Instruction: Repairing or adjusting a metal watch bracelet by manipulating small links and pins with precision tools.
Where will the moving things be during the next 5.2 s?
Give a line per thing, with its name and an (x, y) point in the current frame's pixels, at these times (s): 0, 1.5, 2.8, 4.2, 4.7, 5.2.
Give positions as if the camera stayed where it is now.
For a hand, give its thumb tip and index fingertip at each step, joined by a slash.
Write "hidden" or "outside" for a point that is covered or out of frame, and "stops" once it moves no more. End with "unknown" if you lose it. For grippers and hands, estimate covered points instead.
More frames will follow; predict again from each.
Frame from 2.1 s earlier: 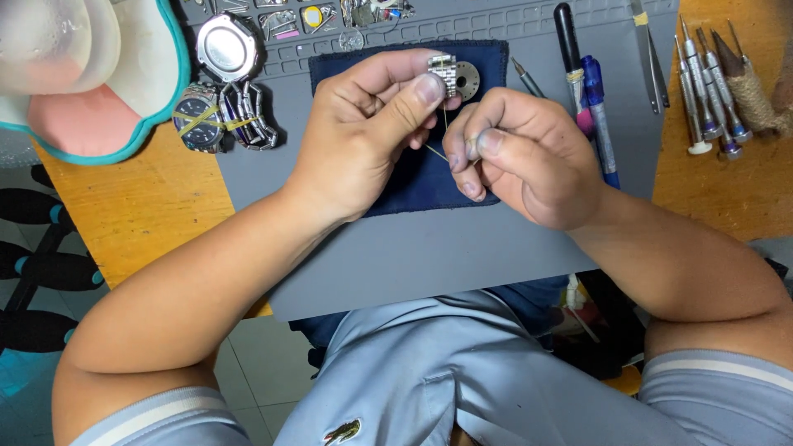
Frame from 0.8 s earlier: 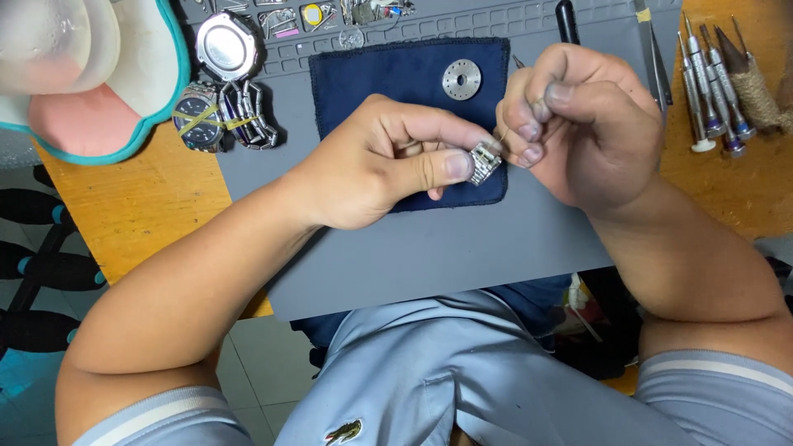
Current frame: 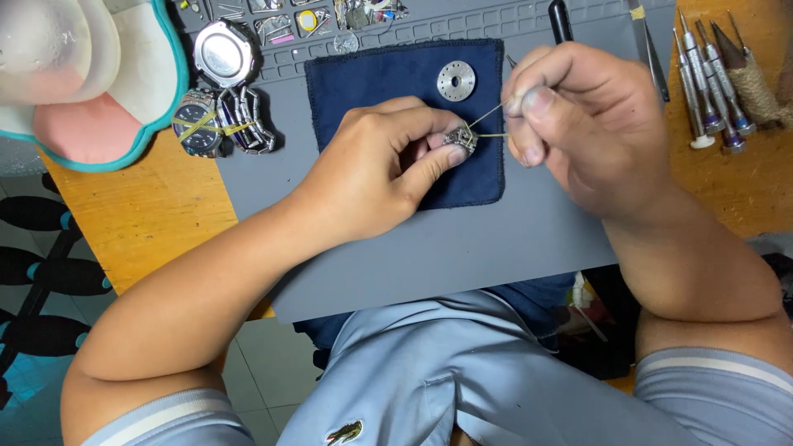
coiled metal watch bracelet: (461, 140) (476, 168) (445, 104) (454, 103) (474, 146) (451, 120)
yellow rubber band: (488, 125) (495, 145) (466, 119) (453, 110) (477, 143) (463, 122)
left hand: (462, 153)/(464, 139) (467, 174)/(485, 162) (449, 121)/(445, 88) (437, 113)/(457, 81) (466, 153)/(485, 133) (454, 134)/(455, 101)
right hand: (524, 97)/(514, 112) (505, 88)/(499, 59) (499, 150)/(514, 155) (464, 124)/(499, 96) (489, 98)/(522, 72) (485, 140)/(520, 143)

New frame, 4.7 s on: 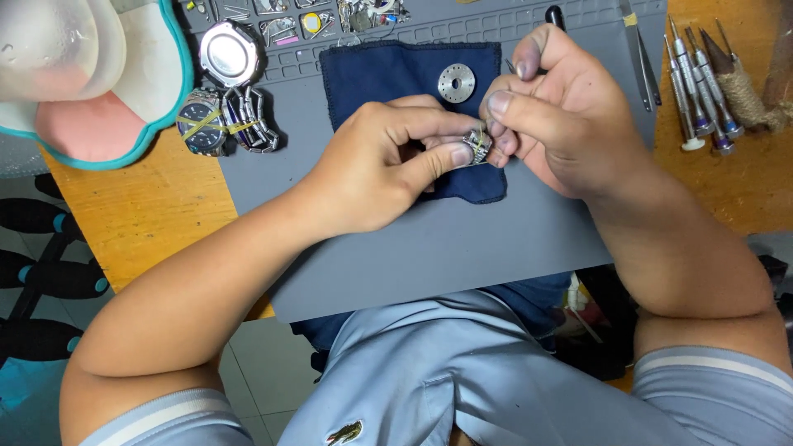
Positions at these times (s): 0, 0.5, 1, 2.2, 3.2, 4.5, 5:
coiled metal watch bracelet: (477, 145) (455, 120) (447, 83) (458, 111) (444, 87) (449, 97) (457, 100)
yellow rubber band: (480, 142) (467, 121) (447, 112) (456, 106) (441, 91) (445, 105) (455, 111)
left hand: (469, 152)/(488, 133) (458, 133)/(459, 102) (433, 92)/(448, 75) (449, 123)/(458, 116) (431, 103)/(443, 89) (435, 120)/(441, 107) (434, 115)/(448, 112)
right hand: (491, 99)/(523, 75) (488, 139)/(523, 141) (456, 143)/(485, 129) (453, 129)/(470, 119) (460, 115)/(463, 107) (460, 111)/(470, 114) (464, 125)/(485, 114)

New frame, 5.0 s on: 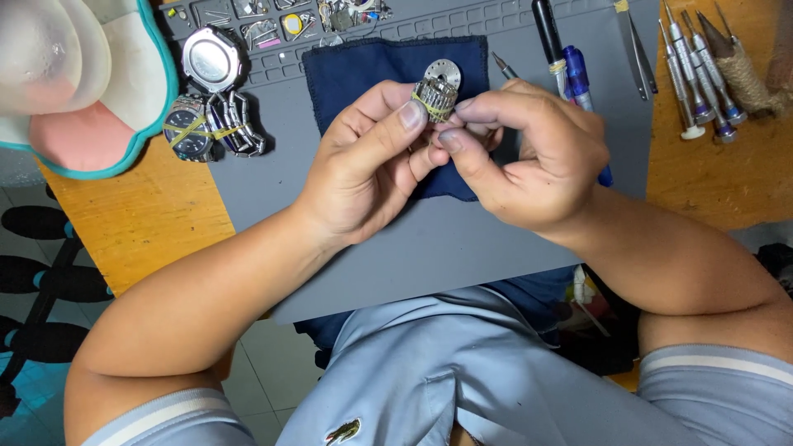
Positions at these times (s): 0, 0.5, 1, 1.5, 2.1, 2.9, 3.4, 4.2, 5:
coiled metal watch bracelet: (435, 98) (435, 99) (444, 108) (445, 118) (455, 185) (433, 115) (433, 100) (435, 115) (439, 109)
yellow rubber band: (434, 109) (435, 109) (441, 122) (442, 135) (464, 171) (438, 114) (433, 105) (434, 113) (432, 107)
left hand: (412, 114)/(427, 110) (413, 111)/(426, 117) (419, 124)/(442, 118) (419, 126)/(453, 110) (444, 192)/(453, 175) (430, 133)/(411, 123) (429, 113)/(413, 105) (431, 130)/(432, 108) (436, 134)/(461, 110)
right hand: (444, 123)/(465, 111) (449, 114)/(465, 107) (451, 134)/(476, 125) (453, 145)/(482, 119) (492, 131)/(496, 71) (478, 152)/(496, 155) (452, 140)/(489, 136) (439, 137)/(445, 92) (442, 124)/(448, 89)

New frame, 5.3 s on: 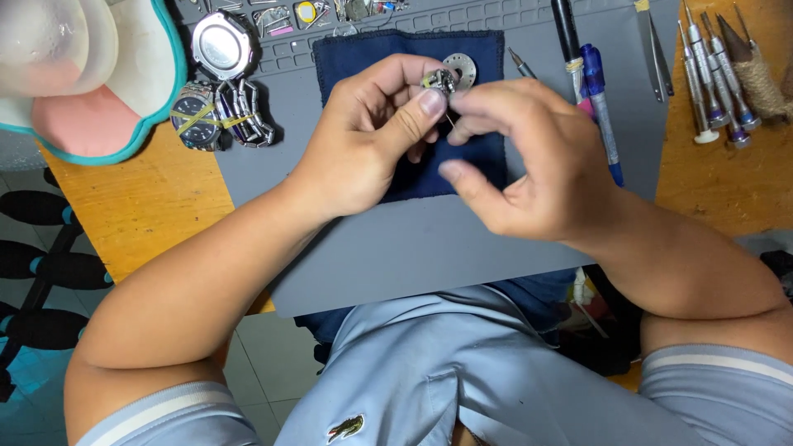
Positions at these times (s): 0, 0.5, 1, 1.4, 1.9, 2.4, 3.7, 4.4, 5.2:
coiled metal watch bracelet: (439, 84) (430, 70) (383, 24) (379, 15) (420, 66) (459, 99) (466, 204) (457, 147) (454, 100)
yellow rubber band: (444, 107) (449, 118) (446, 91) (466, 65) (474, 97) (483, 118) (506, 188) (469, 125) (450, 94)
left hand: (438, 101)/(452, 87) (422, 80)/(441, 78) (382, 43)/(393, 6) (379, 40)/outside (422, 86)/(416, 38) (457, 113)/(451, 93) (460, 218)/(482, 202) (441, 151)/(472, 136) (445, 109)/(464, 88)
right hand: (444, 157)/(462, 99) (437, 240)/(446, 203) (505, 120)/(505, 60) (697, 56)/outside (772, 64)/outside (766, 80)/outside (617, 49)/(571, 52) (661, 287)/outside (487, 280)/(475, 176)

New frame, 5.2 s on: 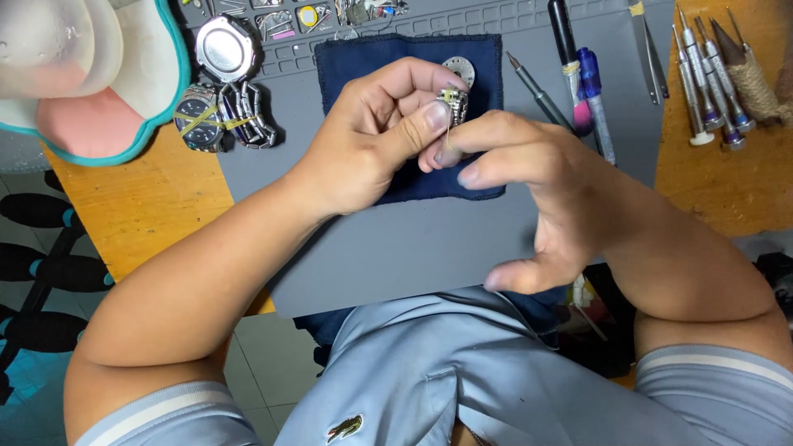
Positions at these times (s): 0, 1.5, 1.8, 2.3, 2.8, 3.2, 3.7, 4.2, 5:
coiled metal watch bracelet: (452, 105) (456, 145) (450, 123) (435, 101) (430, 105) (442, 114) (457, 124) (453, 134) (459, 109)
yellow rubber band: (449, 99) (462, 130) (466, 111) (472, 98) (472, 106) (472, 114) (472, 129) (459, 134) (464, 108)
left hand: (443, 114)/(462, 93) (436, 153)/(477, 123) (431, 123)/(458, 100) (443, 114)/(452, 99) (442, 109)/(445, 112) (446, 125)/(457, 108) (462, 145)/(468, 108) (456, 146)/(461, 110) (446, 136)/(451, 86)
right hand: (485, 280)/(473, 179) (481, 184)/(504, 179) (446, 181)/(458, 171) (457, 164)/(472, 149) (451, 174)/(468, 169) (486, 168)/(527, 135) (542, 138)/(588, 99) (642, 166)/(606, 63) (579, 232)/outside

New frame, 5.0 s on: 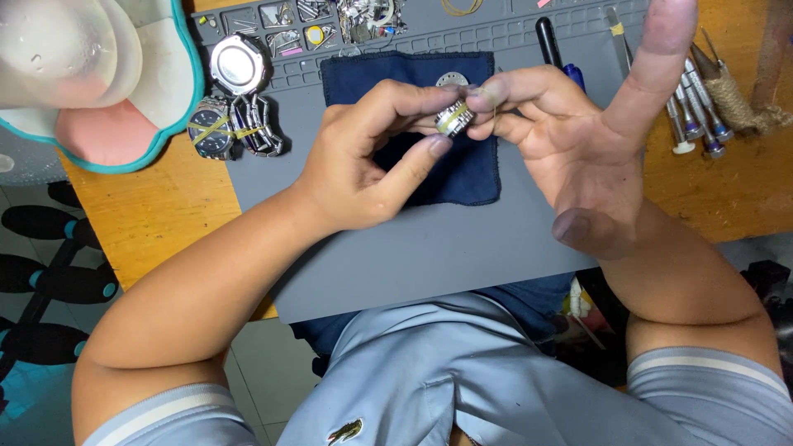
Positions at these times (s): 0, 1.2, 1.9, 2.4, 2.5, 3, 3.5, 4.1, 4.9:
coiled metal watch bracelet: (454, 118) (460, 138) (462, 147) (459, 140) (459, 140) (462, 144) (465, 146) (448, 128) (449, 113)
yellow rubber band: (458, 116) (465, 138) (470, 145) (466, 136) (466, 136) (467, 138) (464, 148) (448, 128) (449, 108)
left hand: (442, 142)/(446, 97) (460, 165)/(465, 115) (460, 163)/(461, 136) (461, 153)/(453, 133) (461, 154)/(453, 131) (465, 154)/(457, 130) (470, 160)/(461, 133) (449, 149)/(437, 112) (450, 131)/(439, 111)
right hand: (565, 229)/(672, 16) (471, 146)/(540, 31) (521, 154)/(525, 29) (506, 162)/(518, 38) (532, 147)/(525, 40) (532, 189)/(534, 87) (553, 189)/(575, 87) (490, 140)/(519, 92) (536, 96)/(550, 74)

